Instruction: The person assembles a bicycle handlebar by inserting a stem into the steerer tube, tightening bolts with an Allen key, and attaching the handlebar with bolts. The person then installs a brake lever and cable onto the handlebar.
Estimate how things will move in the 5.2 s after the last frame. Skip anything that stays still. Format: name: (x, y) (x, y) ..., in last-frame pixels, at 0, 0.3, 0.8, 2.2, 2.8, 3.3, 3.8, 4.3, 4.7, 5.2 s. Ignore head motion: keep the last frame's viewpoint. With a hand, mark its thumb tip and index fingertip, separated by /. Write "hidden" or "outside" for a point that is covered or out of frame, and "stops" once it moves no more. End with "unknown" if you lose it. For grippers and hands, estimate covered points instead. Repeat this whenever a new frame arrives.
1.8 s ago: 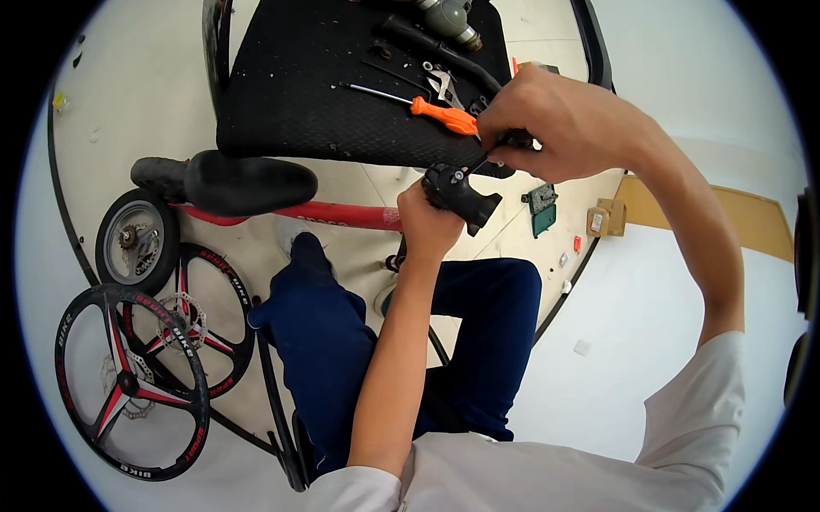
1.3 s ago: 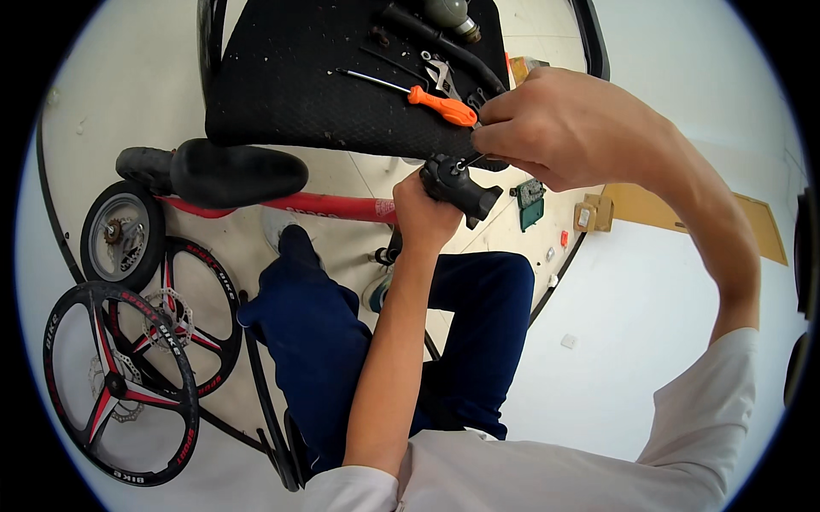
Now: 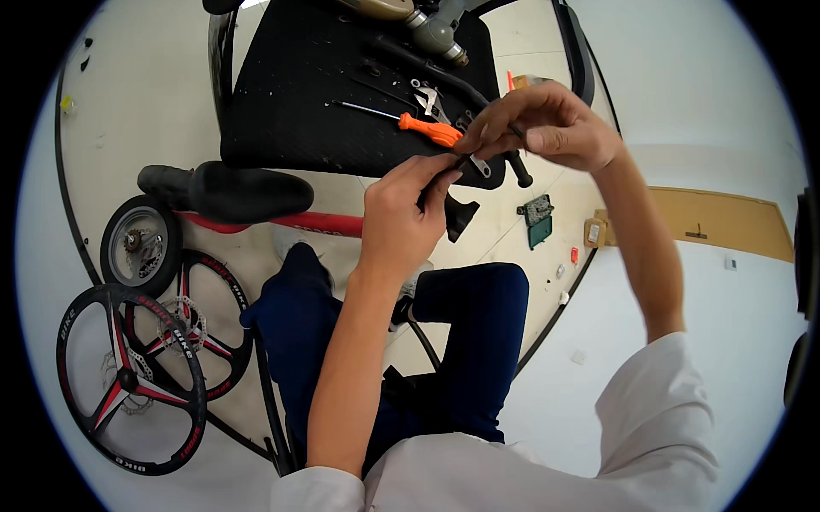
long L-shaped Allen key: (493, 138) (501, 139) hidden (442, 186) (457, 187) (472, 188) (479, 183) (485, 178) (489, 175) (482, 168)
black handlebar stem: (452, 212) (450, 213) (447, 210) (449, 209) (439, 189) (458, 203) (435, 193) (450, 206) (446, 201) (457, 217)
red bicycle frame with saddle: (327, 224) (327, 224) (327, 224) (327, 224) (327, 224) (327, 224) (330, 225) (343, 228) stops
left hand: (449, 174)/(451, 161) (443, 176)/(450, 154) (432, 176)/(439, 160) (429, 222)/(428, 180) (428, 207)/(436, 160) (449, 176)/(452, 163) (451, 222)/(441, 172) (467, 183)/(446, 184) (457, 181)/(435, 184) (462, 191)/(449, 175)
right hand: (526, 136)/(475, 133) (511, 151)/(486, 139) (453, 117)/(476, 127) (453, 186)/(443, 170) (451, 165)/(456, 173) (525, 218)/(495, 207) (473, 268)/(492, 236) (359, 113)/(372, 109) (519, 186)/(528, 189) (349, 204)/(355, 193)

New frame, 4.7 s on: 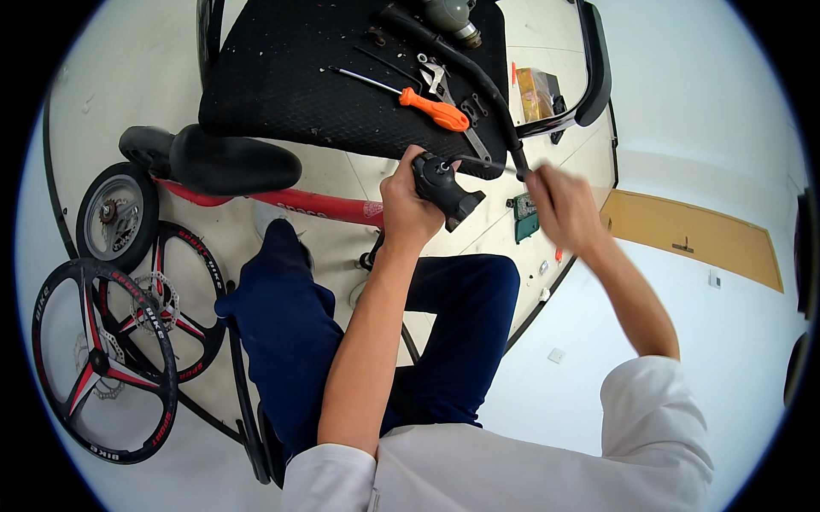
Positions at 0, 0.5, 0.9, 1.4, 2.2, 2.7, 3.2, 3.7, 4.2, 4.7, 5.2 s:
long L-shaped Allen key: (493, 165) (487, 156) (482, 149) hidden hidden (486, 186) (422, 164) (479, 218) (429, 153) (444, 157) (461, 161)
black handlebar stem: (445, 187) (455, 205) (439, 185) (441, 191) (460, 228) (438, 206) (449, 221) (433, 205) (431, 213) (411, 179) (426, 202)
red bicycle frame with saddle: (327, 206) (331, 210) (324, 207) (329, 208) (298, 205) (335, 212) (349, 215) (332, 210) stops
left hand: (458, 167)/(434, 168) (463, 179)/(451, 159) (453, 164)/(431, 165) (454, 170)/(437, 169) (457, 186)/(444, 183) (453, 175)/(429, 189) (467, 192)/(447, 197) (449, 175)/(426, 185) (451, 181)/(427, 192) (438, 175)/(422, 186) (441, 174)/(420, 182)
right hand: (525, 180)/(534, 185) (339, 181)/(347, 169) (505, 135)/(510, 145) (324, 166)/(343, 147) (355, 206)/(373, 190) (507, 194)/(524, 208) (354, 132)/(362, 122) (486, 261)/(508, 258) (387, 102)/(392, 94) (411, 258)/(438, 241) (475, 140)/(487, 148)

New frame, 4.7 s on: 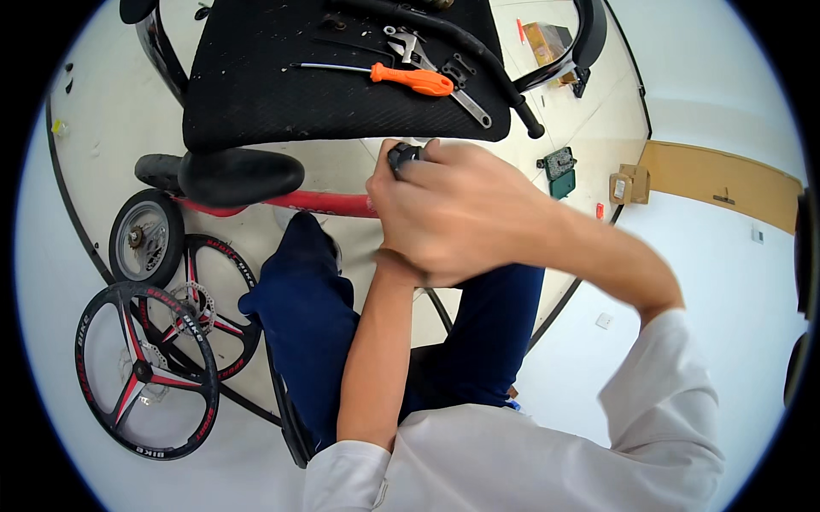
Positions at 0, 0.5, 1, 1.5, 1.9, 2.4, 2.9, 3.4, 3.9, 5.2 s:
long L-shaped Allen key: (433, 129) (450, 130) (405, 140) (426, 171) (451, 121) (465, 128) (481, 136) (466, 174) (420, 157) (290, 215)
black handlebar stem: (404, 157) (421, 179) (434, 183) (420, 161) (434, 173) (431, 172) (436, 174) (432, 168) (430, 164) (354, 191)
red bicycle frame with saddle: (327, 202) (324, 204) (332, 205) (329, 203) (327, 205) (326, 203) (327, 203) (325, 202) (322, 201) (389, 221)
black front fork: (371, 246) (371, 246) (371, 246) (371, 246) (371, 246) (371, 246) (371, 246) (371, 246) hidden (398, 221)
left hand: (431, 149)/(417, 163) (433, 148)/(413, 160) (441, 152)/(423, 156) (437, 139)/(421, 154) (440, 146)/(420, 152) (436, 142)/(419, 142) (438, 148)/(420, 150) (440, 133)/(419, 150) (426, 145)/(413, 160) (376, 156)/(363, 172)
right hand: (398, 243)/(421, 222) (458, 105)/(478, 112) (302, 127)/(328, 106) (405, 248)/(449, 239) (445, 78)/(435, 72) (299, 139)/(314, 112) (510, 122)/(528, 142) (483, 206)/(523, 217) (355, 285)/(359, 261) (372, 245)/(409, 201)

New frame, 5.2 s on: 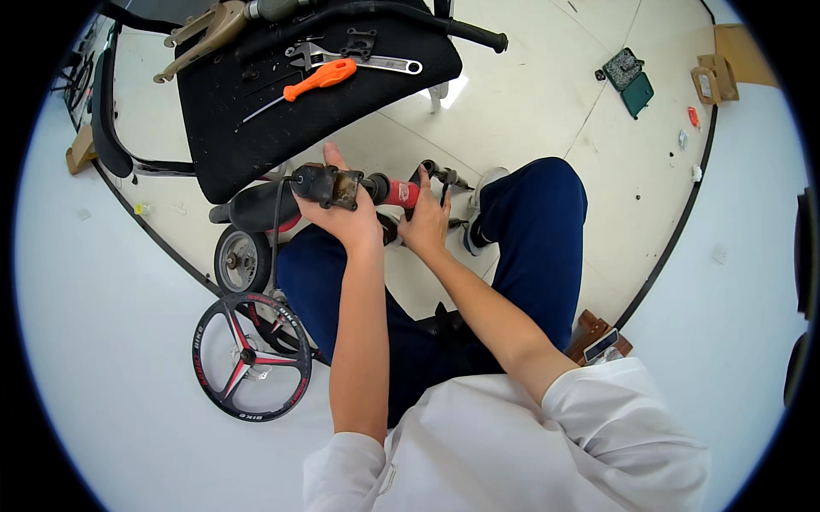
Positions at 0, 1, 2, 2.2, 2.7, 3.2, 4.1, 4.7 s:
black handlebar stem: (325, 186) (355, 172) (329, 180) (319, 173) (314, 182) (305, 201) (305, 168) (293, 164)
red bicycle frame with saddle: (395, 193) (363, 189) (373, 192) (367, 194) (368, 196) (364, 201) (332, 192) (342, 189)
black front fork: (429, 186) (420, 184) (419, 184) (414, 181) (412, 182) (395, 203) stops
black curved handlebar: (372, 9) (372, 9) (372, 9) (372, 9) (372, 9) (372, 9) outside (346, 136)
left hand: (331, 151)/(329, 167) (359, 163)/(343, 151) (357, 208)/(334, 163) (344, 194)/(315, 161) (333, 195)/(311, 167) (312, 218)/(299, 178) (297, 185)/(288, 141) (333, 274)/(303, 244)
right hand: (408, 215)/(427, 164) (396, 206)/(409, 204) (393, 207)/(402, 206) (392, 210)/(401, 211) (392, 215)/(406, 201) (366, 52)/(364, 29) outside (325, 138)/(340, 139)

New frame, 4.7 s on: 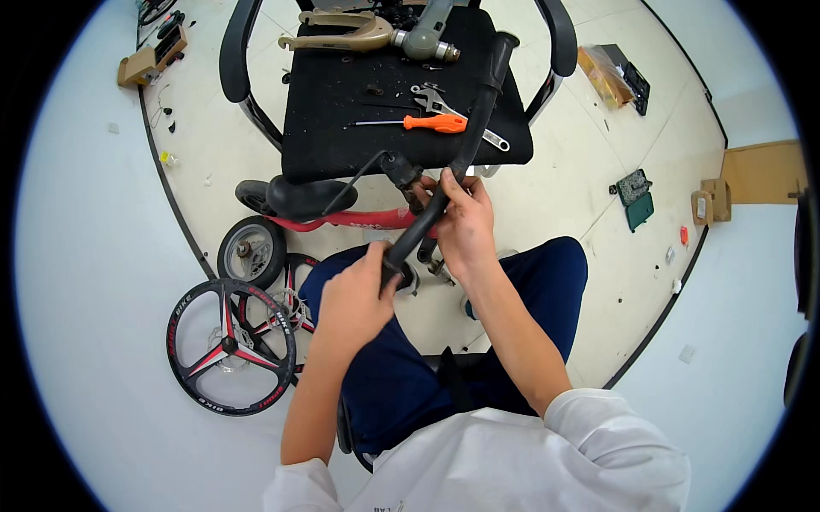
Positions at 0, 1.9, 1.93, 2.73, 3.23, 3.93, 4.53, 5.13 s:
black handlebar stem: (405, 175) (398, 170) (398, 168) (398, 162) (395, 160) (404, 166) (402, 167) (394, 168)
black curved handlebar: (455, 173) (414, 181) (414, 180) (431, 163) (425, 169) (435, 181) (425, 172) (421, 166)
black stem faceplate: hidden (527, 117) (531, 127) (421, 174) (415, 173) (418, 176) (416, 173) (410, 176)
small dark bolt: hidden hidden hidden hidden hidden (439, 65) (432, 155) (421, 165)
left hand: (399, 278)/(380, 244) (412, 198)/(404, 169) (412, 197)/(403, 168) (420, 200)/(407, 164) (423, 197)/(407, 164) (430, 196)/(413, 175) (424, 194)/(407, 173) (421, 189)/(402, 170)
right hand: (446, 167)/(447, 173) (532, 110)/(528, 112) (533, 118)/(526, 121) (428, 177)/(430, 150) (421, 179)/(422, 158) (446, 75)/(442, 65) (445, 154)/(441, 142) (424, 174)/(437, 173)

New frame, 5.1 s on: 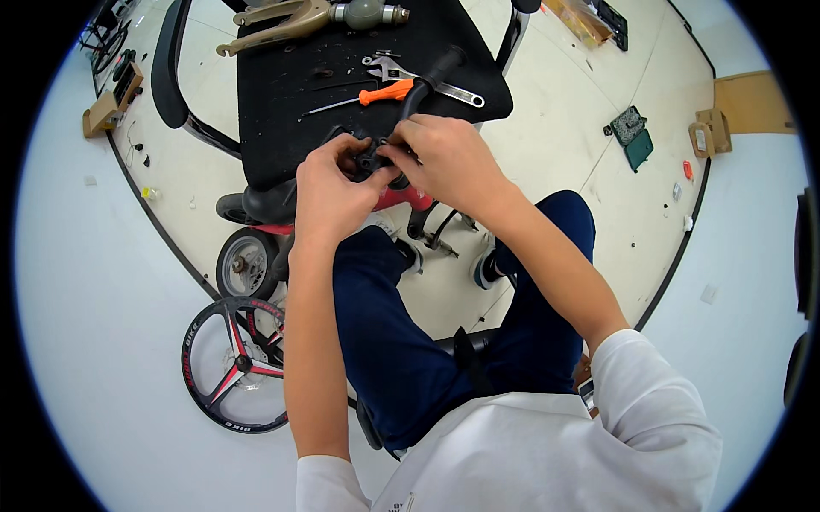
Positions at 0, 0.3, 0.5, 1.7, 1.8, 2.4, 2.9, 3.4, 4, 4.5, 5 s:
black handlebar stem: (355, 154) (360, 153) (365, 152) (367, 153) (366, 154) (369, 152) (372, 153) (365, 157) (352, 158) (349, 157) (340, 158)
black curved handlebar: (391, 143) (388, 142) (391, 144) (391, 141) (389, 141) (391, 140) (397, 145) (392, 147) (381, 142) (379, 140) (374, 141)
small dark bolt: hidden hidden hidden hidden hidden hidden (395, 46) (422, 83) (387, 158) (381, 156) (377, 154)
left hand: (390, 170)/(366, 154) (393, 170)/(373, 152) (395, 166)/(375, 151) (399, 168)/(378, 153) (400, 168)/(378, 152) (398, 168)/(378, 151) (401, 172)/(378, 151) (393, 168)/(368, 146) (378, 165)/(353, 148) (380, 168)/(350, 145) (375, 171)/(344, 149)
right hand: (388, 153)/(403, 149) (385, 145)/(405, 144) (394, 152)/(407, 143) (401, 147)/(416, 139) (397, 145)/(418, 140) (392, 144)/(418, 143) (404, 50)/(398, 46) (426, 90)/(431, 81) (401, 168)/(403, 159) (389, 162)/(395, 162) (385, 162)/(398, 163)

